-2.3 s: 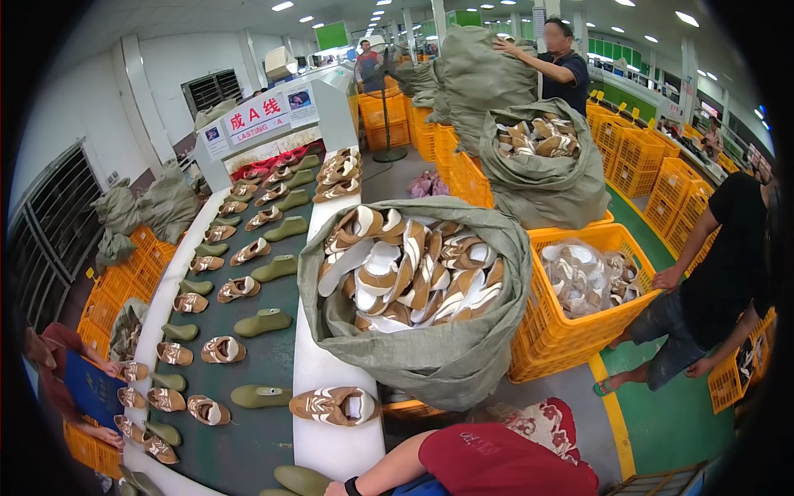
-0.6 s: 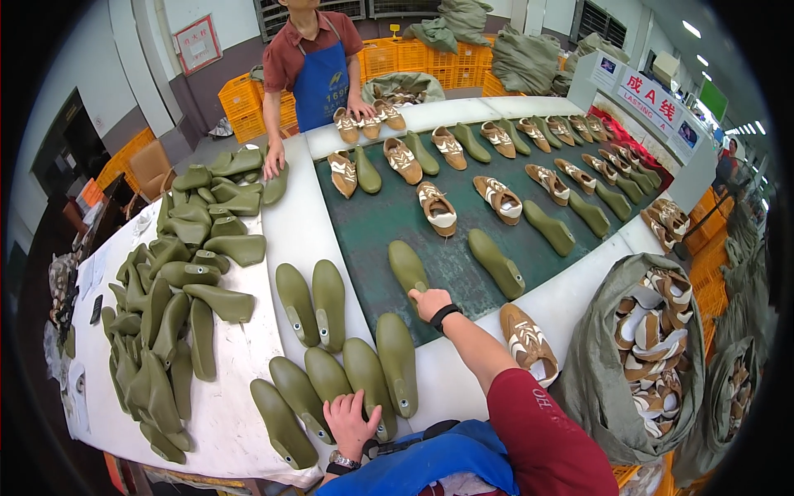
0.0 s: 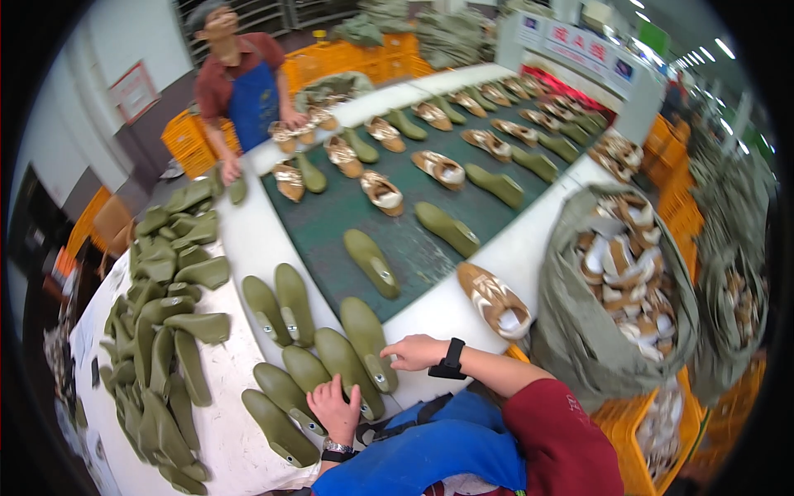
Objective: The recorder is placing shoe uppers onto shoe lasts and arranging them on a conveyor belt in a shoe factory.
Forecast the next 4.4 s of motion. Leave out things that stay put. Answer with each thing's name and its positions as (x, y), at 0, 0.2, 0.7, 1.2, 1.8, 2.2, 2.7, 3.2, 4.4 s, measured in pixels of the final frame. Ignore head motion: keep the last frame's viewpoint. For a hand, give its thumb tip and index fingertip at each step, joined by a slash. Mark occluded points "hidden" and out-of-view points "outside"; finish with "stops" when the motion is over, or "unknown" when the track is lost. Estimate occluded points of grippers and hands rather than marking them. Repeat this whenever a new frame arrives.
brown and white shoe upper: (494, 300) (494, 300) (469, 320) (441, 393) (432, 409) (435, 406) (434, 412) (387, 298) (344, 217)
left hand: (356, 390)/(337, 379) (350, 386)/(333, 374) (347, 383)/(330, 375) (357, 362)/(342, 345) (383, 363)/(374, 345) (397, 364)/(391, 347) (419, 362)/(421, 349) (369, 391)/(354, 370) (372, 392)/(346, 379)
right hand: (395, 363)/(385, 353) (465, 337)/(462, 329) (465, 346)/(475, 337) (448, 369)/(444, 384) (423, 403)/(426, 395) (430, 391)/(430, 395) (420, 404)/(421, 397) (406, 331)/(403, 313) (393, 379)/(387, 368)

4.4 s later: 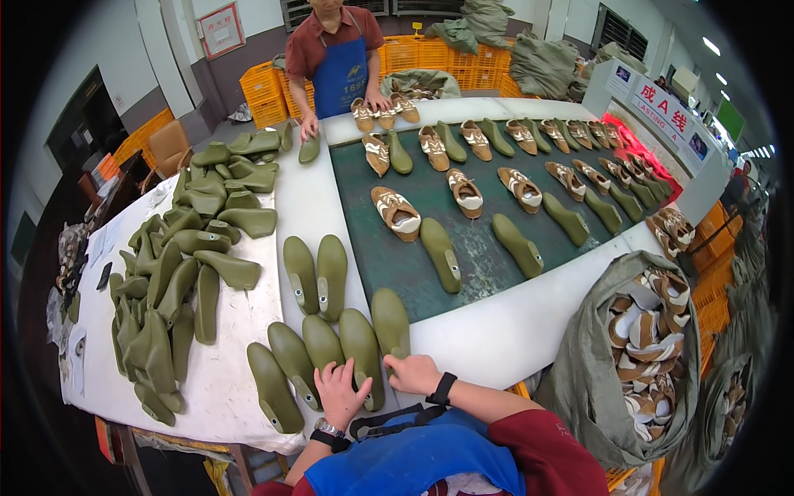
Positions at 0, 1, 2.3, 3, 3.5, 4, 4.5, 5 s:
olive green shoe last: (391, 327) (384, 280) (402, 271) stops
olive green shoe last: (361, 356) (361, 356) (395, 341) stops
olive green shoe last: (324, 351) (324, 351) (362, 358) stops
olive green shoe last: (294, 362) (294, 362) (294, 362) (329, 352) stops
olive green shoe last: (274, 387) (274, 387) (274, 387) (306, 378) (309, 377) (305, 371) stops
olive green shoe last: (206, 304) (206, 304) (206, 304) (206, 304) (206, 304) (206, 304) (211, 286) (248, 356)
right hand: (394, 377)/(392, 365) (391, 303)/(386, 301) (369, 391)/(366, 359) (367, 393)/(366, 360) (371, 393)/(371, 359) (377, 393)/(374, 360) (376, 398)/(376, 362) (361, 392)/(365, 357)

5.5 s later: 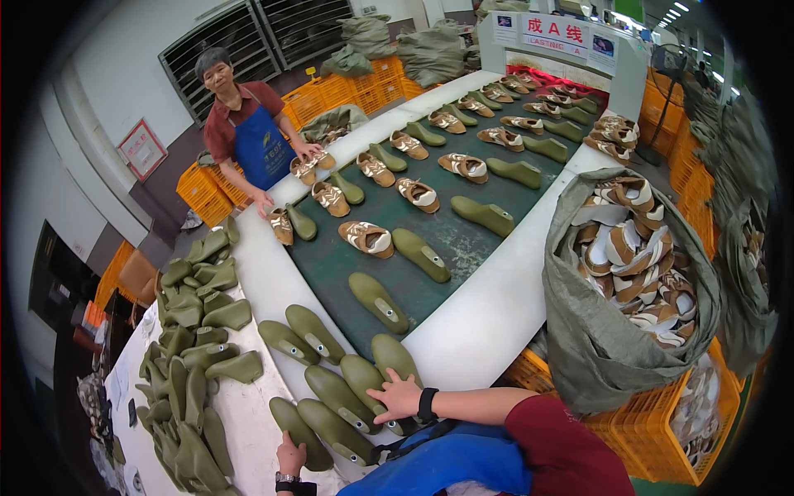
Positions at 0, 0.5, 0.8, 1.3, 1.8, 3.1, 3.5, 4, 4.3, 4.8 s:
left hand: (307, 446)/(286, 430) (329, 432)/(303, 431) (352, 428)/(326, 423) (352, 417)/(333, 410) (368, 414)/(351, 406) (365, 428)/(352, 416) (357, 420)/(345, 408) stops
right hand: (379, 424)/(371, 392) (396, 411)/(383, 383) (406, 410)/(396, 377) (402, 406)/(393, 375) (415, 231)/(413, 222) (379, 285)/(377, 286) (395, 403)/(377, 399) (386, 409)/(384, 400) (386, 410)/(387, 401) unknown

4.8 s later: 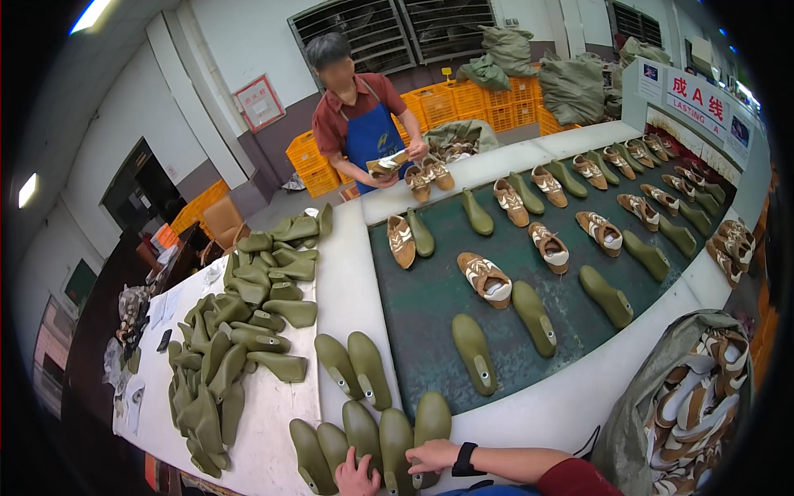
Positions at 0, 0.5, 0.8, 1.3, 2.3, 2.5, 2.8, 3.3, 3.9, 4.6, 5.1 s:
olive green shoe last: (432, 432) (432, 432) (432, 432) (432, 432) (430, 432) (431, 425) (439, 375) (403, 363) (426, 373) stops
brown and white shoe upper: hidden hidden hidden hidden hidden hidden hidden hidden (677, 414) (711, 414) outside
left hand: (374, 471)/(368, 457) (374, 470)/(369, 457) (373, 470)/(368, 457) (374, 470)/(368, 457) (381, 469)/(373, 455) (382, 471)/(375, 457) (384, 472)/(377, 458) (380, 475)/(374, 460) (378, 469)/(371, 454) (372, 473)/(364, 454) (380, 458)/(370, 427)

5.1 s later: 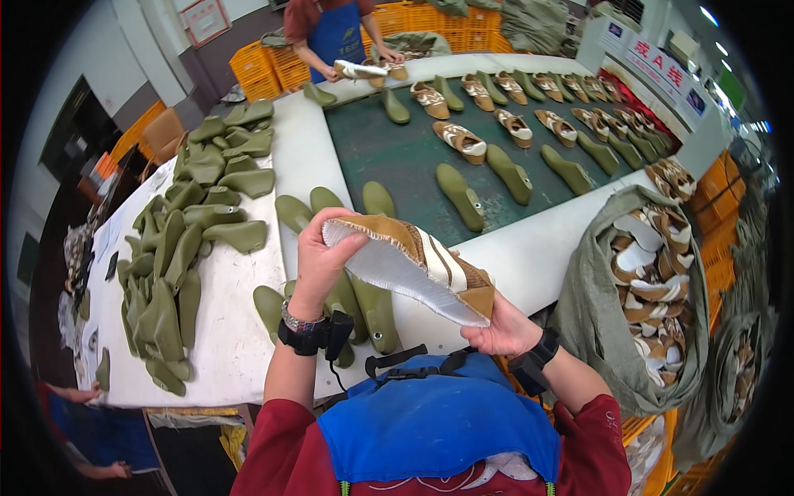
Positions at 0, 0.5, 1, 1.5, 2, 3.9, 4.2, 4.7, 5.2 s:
brown and white shoe upper: (409, 265) (405, 254) (413, 191) (420, 168) (464, 165) stops
brown and white shoe upper: hidden hidden hidden hidden hidden (448, 215) (334, 337) (308, 328) (326, 289)
left hand: (364, 237)/(351, 208) (316, 219)/(338, 218) (314, 312)/(298, 298) (322, 342)/(307, 329) (319, 330)/(308, 319) (344, 314)/(329, 303) (323, 358)/(349, 327) (310, 324)/(312, 306) (326, 289)/(333, 269)
right hand: (487, 281)/(457, 302) (478, 245)/(445, 246) (437, 217)/(431, 205) (435, 193)/(431, 184) (358, 339)/(353, 316) (482, 163)/(474, 137) (289, 267)/(276, 258) (334, 325)/(301, 304) (349, 277)/(336, 254)

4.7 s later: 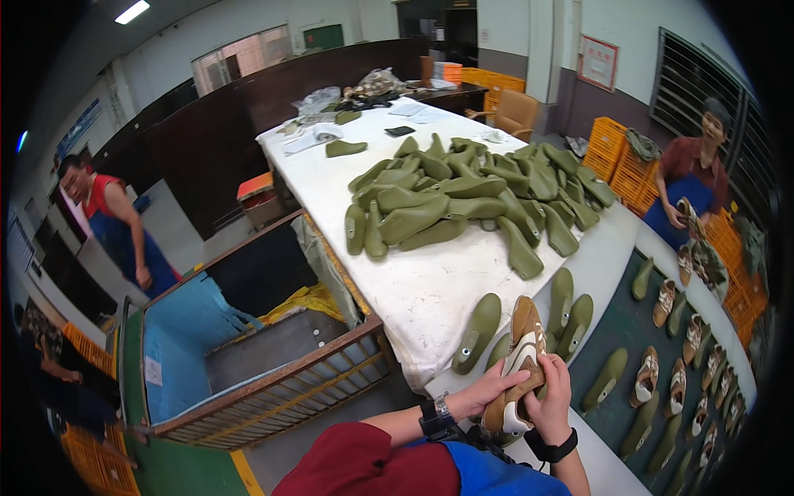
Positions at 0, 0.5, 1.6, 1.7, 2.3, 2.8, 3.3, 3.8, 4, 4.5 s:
brown and white shoe upper: (517, 370) (555, 368) (545, 381) (545, 382) (572, 396) hidden hidden hidden hidden hidden
left hand: (525, 371)/(527, 361) (559, 370)/(564, 362) (545, 381)/(549, 375) (546, 382)/(550, 376) (547, 416)/(583, 392) (569, 401)/(587, 391) (582, 419)/(586, 419) (565, 398)/(573, 396) (569, 410)/(579, 404) (573, 430)/(589, 427)
right hand: (531, 389)/(543, 358) (573, 381)/(588, 363) (553, 399)/(562, 382) (554, 398)/(561, 384) (572, 396)/(576, 386) (586, 409)/(595, 401) (590, 425)/(602, 415) (579, 423)/(591, 411) (576, 424)/(590, 410) (580, 430)/(591, 420)

